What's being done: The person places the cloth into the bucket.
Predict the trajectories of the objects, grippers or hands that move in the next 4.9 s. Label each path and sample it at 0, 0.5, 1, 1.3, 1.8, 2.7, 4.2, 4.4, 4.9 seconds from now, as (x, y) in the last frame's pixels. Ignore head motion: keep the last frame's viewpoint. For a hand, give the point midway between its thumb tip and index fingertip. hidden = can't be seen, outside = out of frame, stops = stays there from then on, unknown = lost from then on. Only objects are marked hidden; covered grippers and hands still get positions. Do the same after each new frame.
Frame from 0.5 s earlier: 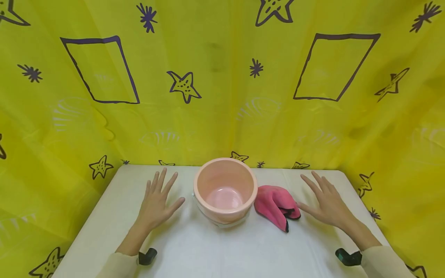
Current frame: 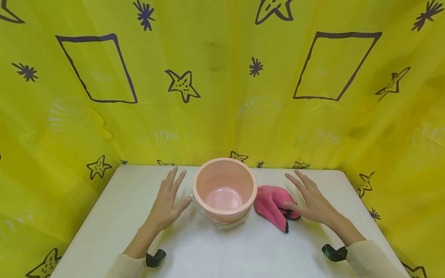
pink cloth with black trim: (275, 205) (275, 205) (270, 205) (270, 206) (272, 205) (279, 198) (284, 173) (283, 169) (270, 161)
left hand: (191, 186) (198, 189) stops
right hand: (289, 190) (276, 193) (271, 201) (274, 202) (276, 200) (283, 192) (289, 168) (287, 165) (272, 157)

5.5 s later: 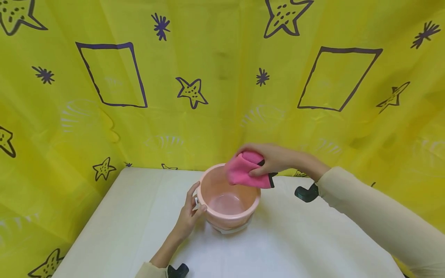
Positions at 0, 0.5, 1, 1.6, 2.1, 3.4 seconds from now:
pink cloth with black trim: (247, 170) (231, 181) (222, 191) (222, 192) (222, 192) (228, 202)
right hand: (247, 167) (231, 178) (219, 189) (219, 190) (218, 191) (233, 179)

